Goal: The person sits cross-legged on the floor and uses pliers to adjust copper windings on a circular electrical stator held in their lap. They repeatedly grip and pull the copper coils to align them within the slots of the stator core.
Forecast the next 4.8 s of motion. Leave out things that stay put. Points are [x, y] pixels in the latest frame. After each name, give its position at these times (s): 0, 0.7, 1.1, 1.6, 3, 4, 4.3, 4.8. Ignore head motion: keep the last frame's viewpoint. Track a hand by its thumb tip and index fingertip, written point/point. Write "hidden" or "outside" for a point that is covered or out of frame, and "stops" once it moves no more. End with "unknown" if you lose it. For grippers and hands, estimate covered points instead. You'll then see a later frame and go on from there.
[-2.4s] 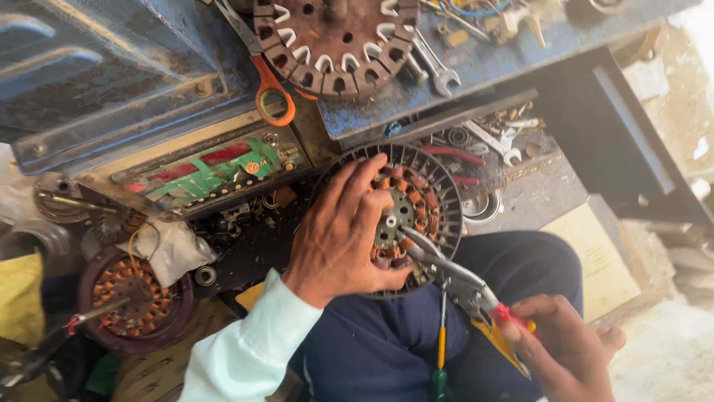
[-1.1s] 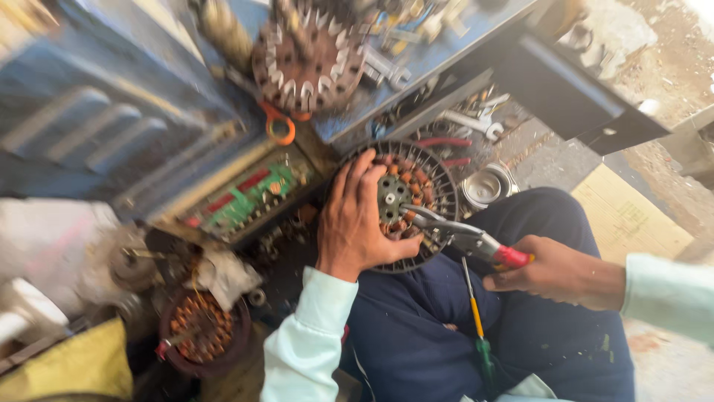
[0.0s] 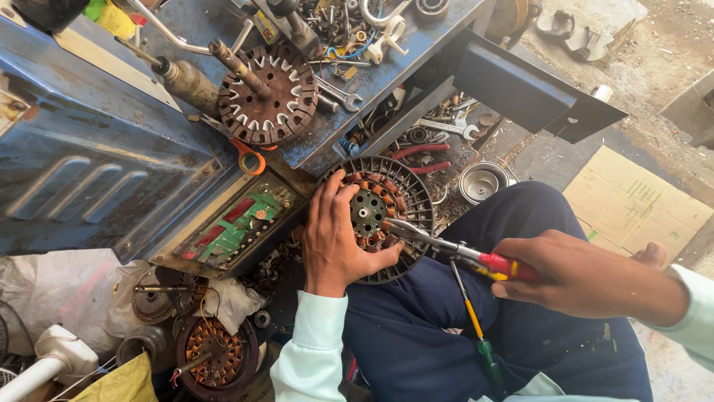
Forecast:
copper-wound stator in black ribbed housing: [367, 214] [382, 218] [383, 218] [378, 215] stops
cutting pliers with red and yellow handles: [466, 255] [490, 245] [474, 242] [478, 252] [481, 240] [478, 239] [478, 241] [472, 248]
left hand: [399, 241]/[354, 186] [412, 248]/[368, 187] [410, 247]/[370, 184] [404, 248]/[369, 199] [410, 244]/[365, 201] [408, 244]/[357, 195] [408, 243]/[358, 197] [407, 245]/[366, 191]
right hand: [493, 293]/[495, 271] [535, 275]/[526, 244] [527, 263]/[534, 236] [518, 266]/[534, 252] [563, 252]/[537, 229] [493, 286]/[526, 282] [486, 276]/[519, 264] [560, 276]/[557, 256]

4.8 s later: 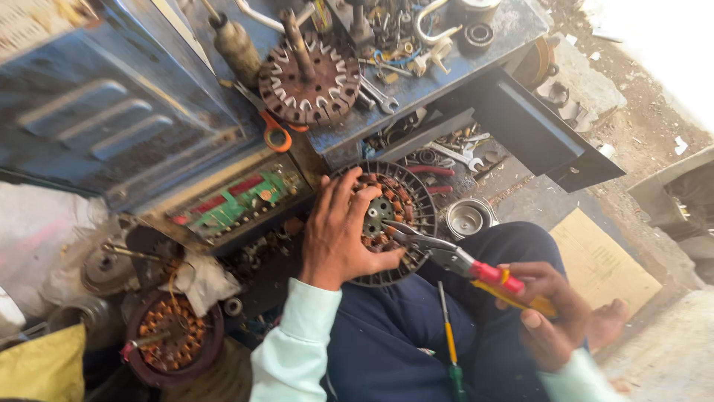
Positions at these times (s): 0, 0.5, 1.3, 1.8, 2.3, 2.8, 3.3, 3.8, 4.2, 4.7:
cutting pliers with red and yellow handles: [461, 262] [473, 246] [452, 185] [474, 271] [477, 224] [457, 187] [461, 264] [470, 210] [423, 166] [451, 267]
left hand: [398, 249]/[375, 187] [406, 238]/[377, 190] [402, 242]/[383, 207] [401, 247]/[380, 212] [400, 247]/[380, 213] [399, 246]/[381, 214] [394, 240]/[377, 205] [395, 233]/[376, 200] [390, 242]/[375, 205] [389, 237]/[373, 203]
right hand: [537, 300]/[535, 285] [639, 259]/[574, 285] [555, 66]/[557, 117] [603, 291]/[556, 325] [612, 184]/[578, 220] [565, 101]/[541, 138] [588, 284]/[536, 303] [596, 149]/[566, 187] [498, 56]/[480, 86] [557, 290]/[524, 301]

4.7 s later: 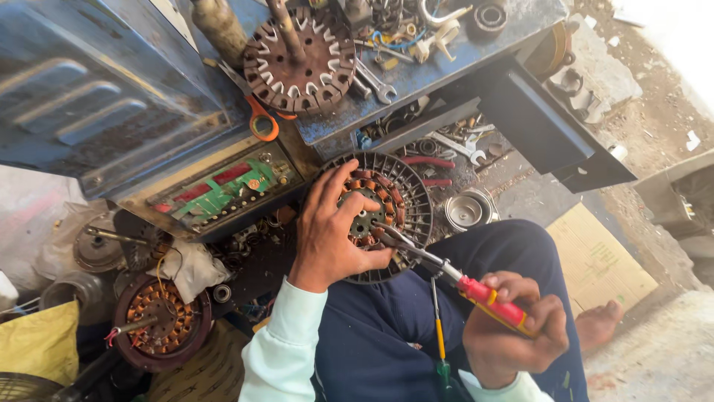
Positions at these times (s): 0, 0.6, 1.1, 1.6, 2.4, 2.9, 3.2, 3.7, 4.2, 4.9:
copper-wound stator in black ribbed housing: [367, 212] [366, 211] [362, 213] [363, 215] [364, 215] [363, 233] [362, 228] [357, 224] [357, 224] [362, 230]
cutting pliers with red and yellow handles: [452, 276] [445, 186] [446, 219] [448, 277] [444, 261] [435, 286] [468, 264] [463, 268] [465, 273] [468, 268]
left hand: [388, 243]/[372, 207] [386, 247]/[371, 208] [383, 248]/[369, 209] [385, 249]/[369, 209] [388, 252]/[372, 209] [389, 270]/[354, 228] [386, 260]/[364, 242] [368, 243]/[359, 227] [360, 245]/[359, 223] [364, 258]/[365, 230]
right hand: [564, 309]/[528, 318] [559, 100]/[530, 123] [593, 179]/[552, 191] [571, 339]/[557, 326] [510, 281]/[500, 262] [461, 324]/[464, 313] [466, 308]/[472, 304] stops

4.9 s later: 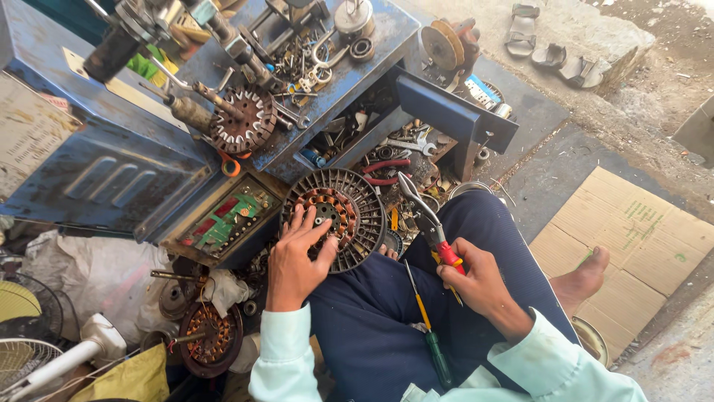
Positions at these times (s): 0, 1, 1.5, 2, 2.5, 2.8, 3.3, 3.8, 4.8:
copper-wound stator in black ribbed housing: [325, 220] [325, 227] [326, 230] [323, 224] [324, 228] [322, 230] [320, 235] [321, 238] [315, 236]
cutting pliers with red and yellow handles: [435, 233] [424, 246] [426, 251] [426, 249] [438, 232] [433, 242] [448, 261] [420, 272] [407, 263]
left hand: [332, 241]/[328, 220] [331, 245]/[322, 234] [332, 243]/[322, 239] [325, 239]/[325, 229] [337, 256]/[314, 235] [355, 259]/[297, 242] [360, 262]/[297, 232] [359, 260]/[296, 227] [289, 215]/[315, 208]
right hand: [440, 270]/[447, 266] [438, 282]/[450, 275] [439, 284]/[452, 279] [438, 281]/[450, 273] [447, 268]/[456, 262] [445, 275]/[455, 263] [481, 294]/[477, 273] [449, 305]/[443, 263] [437, 287]/[431, 267]

